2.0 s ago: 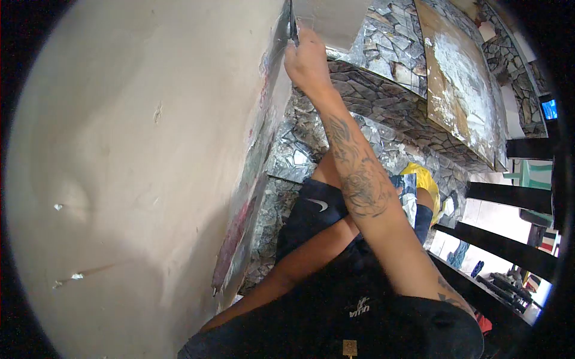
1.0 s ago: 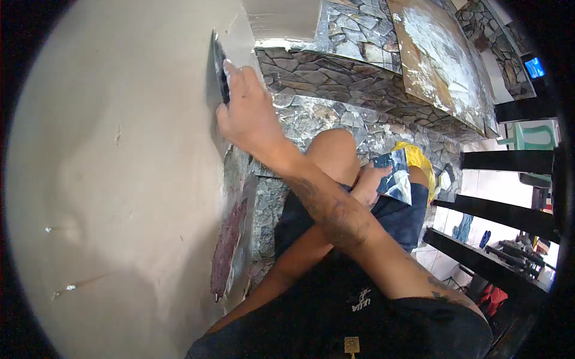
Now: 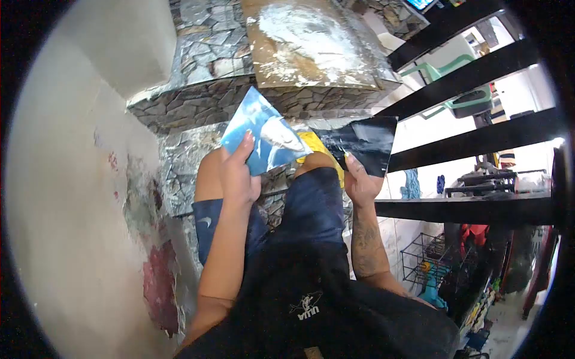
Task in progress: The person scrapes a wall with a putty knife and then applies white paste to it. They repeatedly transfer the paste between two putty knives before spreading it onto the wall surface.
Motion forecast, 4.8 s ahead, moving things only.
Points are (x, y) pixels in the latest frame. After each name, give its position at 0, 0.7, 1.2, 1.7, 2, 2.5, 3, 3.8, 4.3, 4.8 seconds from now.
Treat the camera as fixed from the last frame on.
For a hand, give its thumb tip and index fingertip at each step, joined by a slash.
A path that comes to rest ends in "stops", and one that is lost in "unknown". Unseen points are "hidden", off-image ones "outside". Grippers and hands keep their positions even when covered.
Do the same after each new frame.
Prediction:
black putty knife: (361, 144) (329, 131) (286, 158) (200, 116) (136, 122) (125, 124) (109, 181) (133, 120) (129, 129) (120, 183)
blue putty knife: (263, 135) (255, 133) (256, 136) (273, 166) (273, 156) (279, 158) stops
left hand: (250, 134)/(250, 127) (240, 131)/(240, 123) (249, 137)/(250, 141) (263, 153)/(265, 155) (261, 155)/(262, 160) (270, 157)/(270, 154) (265, 154)/(267, 152) (265, 153)/(270, 151) (269, 153)/(272, 151) (270, 154)/(270, 151)
right hand: (347, 157)/(358, 138) (332, 150)/(334, 118) (312, 179)/(277, 162) (213, 139)/(196, 99) (145, 133)/(135, 110) (133, 140)/(123, 116) (125, 195)/(106, 172) (141, 129)/(131, 111) (135, 141)/(127, 120) (134, 196)/(117, 171)

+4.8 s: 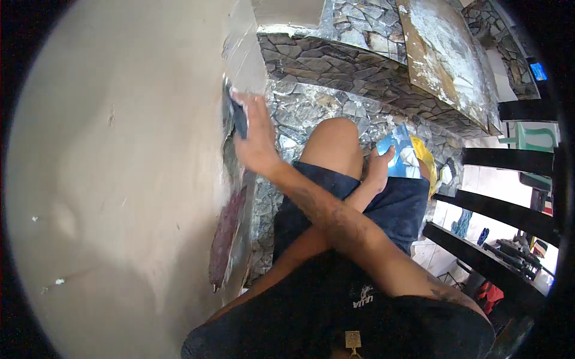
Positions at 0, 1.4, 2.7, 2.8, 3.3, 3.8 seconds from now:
black putty knife: (236, 111) (248, 47) (443, 167) (461, 167) (458, 179) (274, 30)
blue putty knife: (399, 153) (398, 154) (421, 145) (420, 141) (394, 130) (396, 155)
left hand: (393, 148)/(392, 144) (394, 149)/(393, 145) (415, 140)/(414, 132) (417, 142)/(413, 135) (388, 129)/(381, 130) (392, 149)/(388, 144)
right hand: (248, 132)/(238, 97) (250, 67)/(253, 34) (441, 185)/(441, 160) (453, 181)/(459, 159) (454, 202)/(456, 168) (282, 45)/(277, 14)

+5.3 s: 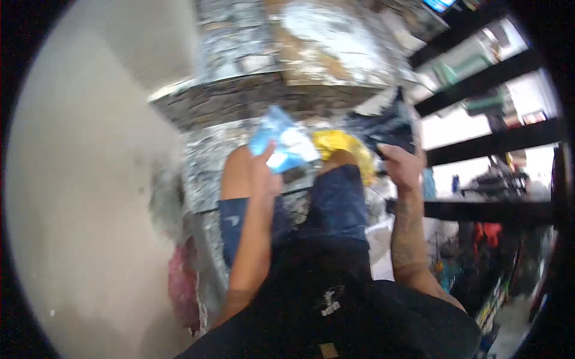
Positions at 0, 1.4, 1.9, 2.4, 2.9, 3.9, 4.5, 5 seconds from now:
black putty knife: (385, 126) (145, 93) (200, 68) (391, 131) (188, 81) (136, 82) (131, 86) (131, 85)
blue putty knife: (282, 142) (308, 163) (291, 152) (310, 134) (300, 171) (297, 149) (308, 152) (310, 155)
left hand: (277, 143)/(273, 133) (299, 175)/(298, 173) (291, 164)/(289, 163) (302, 135)/(295, 127) (306, 164)/(302, 159) (295, 156)/(272, 151) (299, 161)/(291, 154) (299, 163)/(294, 156)
right hand: (384, 146)/(393, 104) (152, 107)/(142, 81) (206, 95)/(213, 40) (393, 153)/(401, 131) (190, 104)/(197, 58) (138, 88)/(140, 66) (136, 97)/(131, 79) (138, 94)/(131, 76)

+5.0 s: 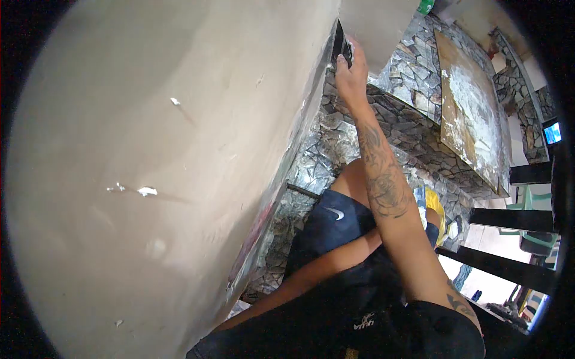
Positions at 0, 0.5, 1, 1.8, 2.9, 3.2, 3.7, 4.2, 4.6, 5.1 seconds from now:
black putty knife: (341, 45) (338, 43) (331, 48) (317, 78) (497, 239) (476, 243) (454, 228) (355, 107) (336, 83) (334, 82)
blue putty knife: (420, 203) (420, 206) (419, 210) (417, 213) (441, 196) (457, 199) (451, 192) (419, 208) stops
left hand: (410, 204)/(405, 195) (410, 206)/(406, 198) (411, 211)/(408, 204) (416, 207)/(414, 204) (441, 192)/(440, 184) (456, 196)/(453, 189) (448, 188)/(448, 180) (415, 200)/(414, 197) (416, 205)/(415, 203) (417, 206)/(418, 204)
right hand: (341, 57)/(346, 38) (339, 58)/(343, 37) (328, 67)/(337, 39) (314, 105)/(327, 65) (489, 249)/(506, 241) (468, 251)/(482, 242) (452, 239)/(463, 220) (351, 122)/(360, 95) (338, 100)/(344, 76) (333, 95)/(339, 72)

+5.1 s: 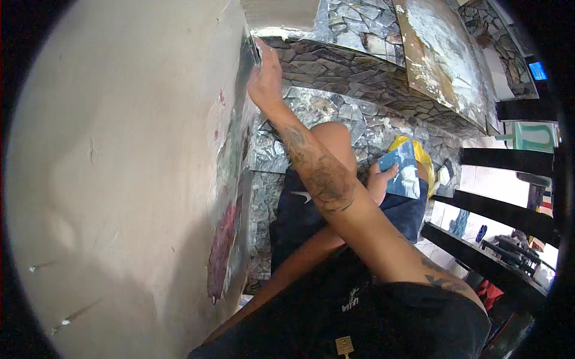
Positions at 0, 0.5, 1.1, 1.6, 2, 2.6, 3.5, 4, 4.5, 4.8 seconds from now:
black putty knife: (255, 52) (250, 52) (233, 91) (417, 208) (466, 205) (488, 167) (251, 41) (232, 62) (251, 241) (476, 190)
blue putty knife: (400, 171) (400, 171) (403, 174) (389, 148) (432, 157) (405, 148) (401, 169) (403, 170) (398, 163) (408, 153)
left hand: (396, 166)/(396, 162) (397, 166)/(399, 164) (399, 168)/(401, 165) (386, 163)/(381, 153) (427, 152)/(423, 144) (400, 145)/(393, 138) (399, 165)/(398, 159) (400, 167)/(399, 162) (394, 161)/(391, 153) (401, 147)/(400, 138)
right hand: (260, 68)/(258, 39) (256, 67)/(254, 40) (239, 116)/(236, 79) (407, 245)/(417, 214) (458, 217)/(476, 197) (479, 178)/(495, 159) (254, 57)/(257, 26) (240, 84)/(237, 45) (285, 251)/(249, 235) (471, 206)/(487, 186)

